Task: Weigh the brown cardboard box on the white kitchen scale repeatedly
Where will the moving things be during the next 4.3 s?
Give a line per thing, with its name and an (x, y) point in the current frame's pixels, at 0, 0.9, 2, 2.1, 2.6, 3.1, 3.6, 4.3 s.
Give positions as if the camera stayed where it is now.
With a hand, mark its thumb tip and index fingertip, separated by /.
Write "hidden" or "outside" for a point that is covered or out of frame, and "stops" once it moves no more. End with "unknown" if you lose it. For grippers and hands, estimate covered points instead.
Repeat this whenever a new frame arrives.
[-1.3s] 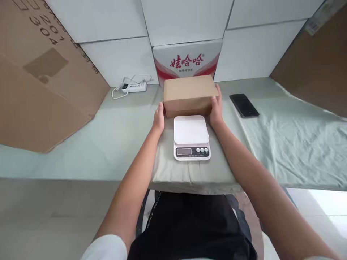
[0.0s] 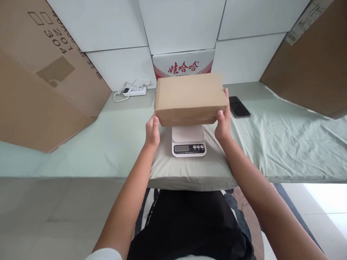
small brown cardboard box: (191, 100) (191, 111) (189, 89) (187, 94) (190, 99) (190, 100) (193, 98) (193, 112)
left hand: (153, 115)/(165, 109) (153, 124)/(165, 117) (154, 99)/(167, 98) (157, 99)/(168, 100) (161, 102)/(170, 106) (161, 103)/(170, 105) (154, 114)/(166, 106) (154, 124)/(168, 118)
right hand: (218, 113)/(219, 89) (220, 119)/(221, 100) (214, 93)/(215, 77) (211, 94)/(212, 80) (210, 99)/(210, 89) (209, 101)/(209, 91) (222, 106)/(219, 87) (224, 119)/(222, 100)

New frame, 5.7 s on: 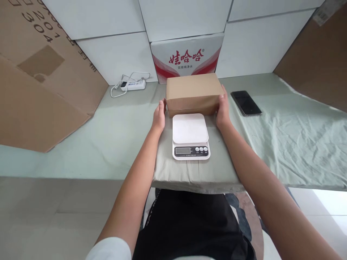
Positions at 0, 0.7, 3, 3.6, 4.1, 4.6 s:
small brown cardboard box: (194, 95) (199, 108) (194, 96) (202, 107) (199, 110) (201, 80)
left hand: (158, 100)/(168, 99) (153, 125)/(170, 112) (158, 101)/(173, 99) (148, 128)/(169, 117) (152, 126)/(170, 116) (144, 96)/(166, 92)

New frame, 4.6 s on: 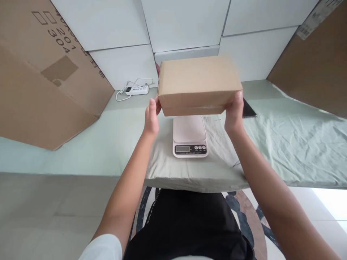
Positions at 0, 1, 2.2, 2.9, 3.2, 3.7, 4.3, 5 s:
small brown cardboard box: (198, 85) (192, 100) (194, 110) stops
left hand: (150, 98)/(168, 96) (162, 105)/(171, 105) (157, 126)/(169, 116) (151, 127)/(159, 115) (154, 125)/(165, 116) (157, 124)/(170, 117) (158, 126)/(170, 122) (159, 126)/(169, 120)
right hand: (237, 94)/(226, 77) (217, 101)/(214, 92) (228, 118)/(225, 99) (234, 120)/(232, 100) (230, 117)/(225, 101) (226, 121)/(227, 102) (219, 126)/(219, 110) (218, 123)/(225, 104)

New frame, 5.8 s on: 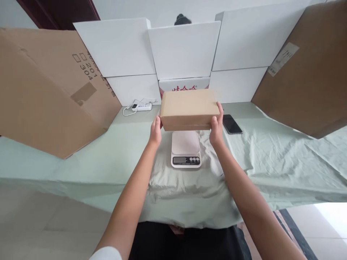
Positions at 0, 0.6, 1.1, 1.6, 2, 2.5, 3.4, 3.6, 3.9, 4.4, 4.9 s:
small brown cardboard box: (189, 110) (189, 118) (188, 118) (185, 107) (192, 129) (190, 130) (187, 118) (187, 117) (187, 118) (187, 111) (190, 129)
right hand: (213, 119)/(214, 103) (205, 118)/(207, 110) (206, 117)/(209, 109) (204, 119)/(207, 103) (212, 138)/(215, 121) (213, 135)/(215, 119) (201, 118)/(206, 109) (199, 119)/(205, 108) (201, 120)/(207, 110) (201, 120)/(208, 105) (208, 138)/(212, 122)

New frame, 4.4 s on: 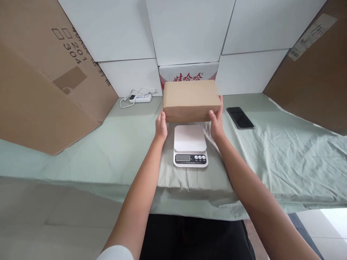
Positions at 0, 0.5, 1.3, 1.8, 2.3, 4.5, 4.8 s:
small brown cardboard box: (191, 101) (196, 122) (196, 99) (191, 107) stops
left hand: (162, 110)/(170, 107) (159, 135)/(172, 127) (156, 115)/(169, 110) (163, 110)/(171, 111) (160, 110)/(167, 111) (164, 110)/(170, 110) (159, 111)/(168, 109)
right hand: (209, 111)/(217, 94) (218, 133)/(221, 113) (222, 113)/(228, 92) (208, 110)/(214, 95) unknown

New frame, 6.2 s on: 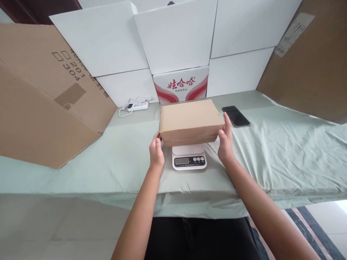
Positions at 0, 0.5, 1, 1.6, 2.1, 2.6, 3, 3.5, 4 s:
small brown cardboard box: (191, 123) (186, 105) (186, 113) (185, 110) (193, 126) (193, 126) (187, 109) (188, 113) (188, 109)
left hand: (156, 137)/(164, 132) (152, 117)/(162, 116) (154, 115)/(161, 115) (157, 115)/(166, 117) (159, 147)/(169, 136) (156, 143)/(166, 130) (157, 113)/(166, 112) (155, 115)/(161, 114) (162, 116)/(168, 115)
right hand: (217, 131)/(220, 114) (210, 113)/(212, 96) (211, 110)/(212, 104) (207, 111)/(205, 101) (219, 140)/(220, 119) (227, 133)/(222, 115) (210, 107)/(210, 94) (213, 110)/(215, 101) unknown

